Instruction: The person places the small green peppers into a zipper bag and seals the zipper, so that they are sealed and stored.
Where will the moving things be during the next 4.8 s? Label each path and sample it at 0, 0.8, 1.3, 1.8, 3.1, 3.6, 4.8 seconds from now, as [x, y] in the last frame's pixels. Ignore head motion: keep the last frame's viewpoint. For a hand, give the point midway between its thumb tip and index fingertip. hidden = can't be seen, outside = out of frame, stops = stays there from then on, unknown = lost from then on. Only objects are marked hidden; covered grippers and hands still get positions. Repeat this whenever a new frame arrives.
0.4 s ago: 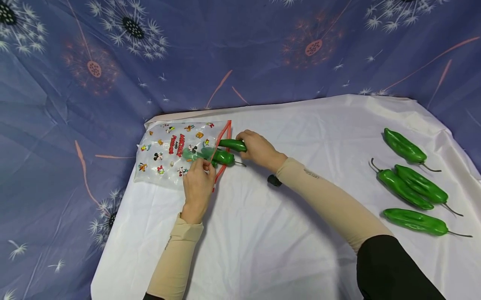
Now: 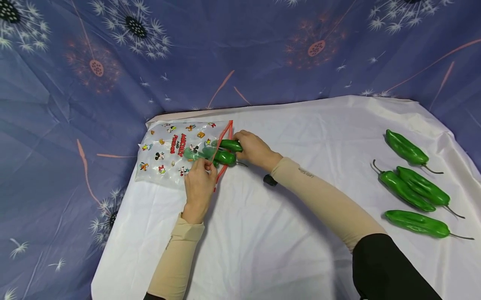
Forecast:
green pepper: [228, 145] [218, 147] [215, 147] [216, 148] [222, 150] stops
right hand: [234, 148] [225, 148] [221, 149] [222, 148] [248, 133] [266, 128] [323, 120]

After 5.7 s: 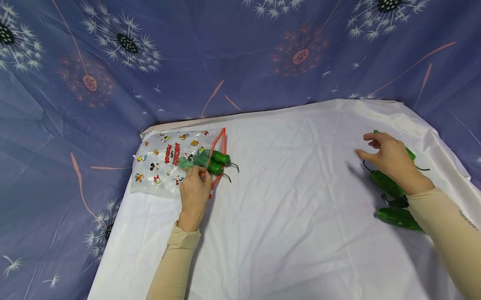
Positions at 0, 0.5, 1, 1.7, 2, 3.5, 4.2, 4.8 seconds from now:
green pepper: [386, 184] [386, 184] [395, 188] [396, 187] [394, 182] [315, 148] [280, 145] [251, 156]
right hand: [363, 145] [386, 170] [390, 184] [393, 186] [389, 181] [312, 147] [279, 145] [251, 157]

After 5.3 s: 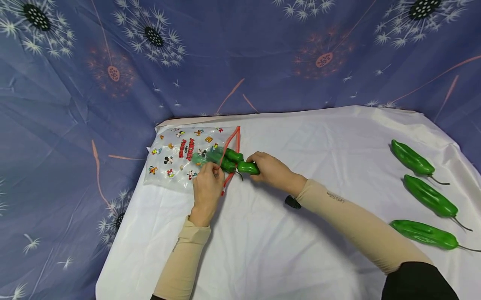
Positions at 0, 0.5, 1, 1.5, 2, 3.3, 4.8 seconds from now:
green pepper: [252, 169] [243, 175] [237, 176] [232, 175] [231, 174] [231, 173] [240, 176]
right hand: [250, 171] [240, 176] [234, 178] [229, 178] [227, 179] [226, 175] [285, 143]

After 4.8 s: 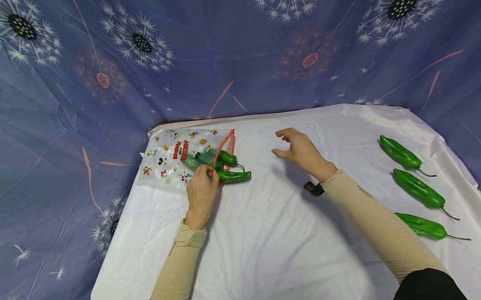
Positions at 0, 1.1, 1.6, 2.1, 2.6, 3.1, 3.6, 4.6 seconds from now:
green pepper: [419, 189] [419, 189] [419, 189] [419, 189] [419, 189] [419, 189] [427, 190] [432, 180]
right hand: [275, 143] [342, 132] [375, 140] [411, 153] [433, 177] [440, 194] [443, 203] [448, 191]

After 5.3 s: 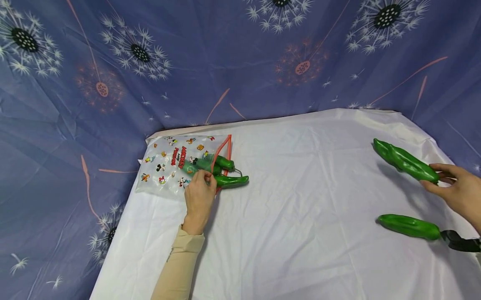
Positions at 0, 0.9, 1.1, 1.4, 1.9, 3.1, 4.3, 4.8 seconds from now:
green pepper: [413, 166] [376, 146] [367, 141] [357, 139] [340, 137] [291, 139] [253, 154] [243, 160]
right hand: [424, 170] [393, 153] [384, 148] [374, 145] [357, 143] [309, 143] [268, 157] [257, 162]

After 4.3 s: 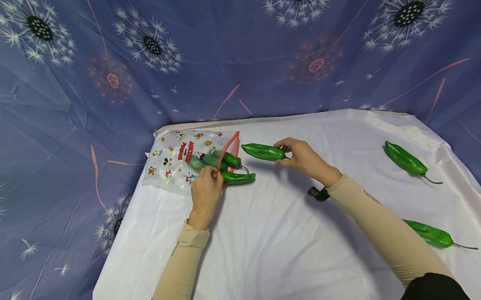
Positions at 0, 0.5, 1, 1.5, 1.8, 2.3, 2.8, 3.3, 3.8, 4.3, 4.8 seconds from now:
green pepper: [264, 152] [253, 158] [243, 161] [234, 162] [229, 162] [224, 161] [219, 159] [216, 157] [217, 157] [217, 156] [222, 155]
right hand: [277, 156] [266, 160] [256, 163] [247, 164] [241, 164] [236, 163] [230, 162] [225, 159] [226, 157] [228, 154] [236, 149]

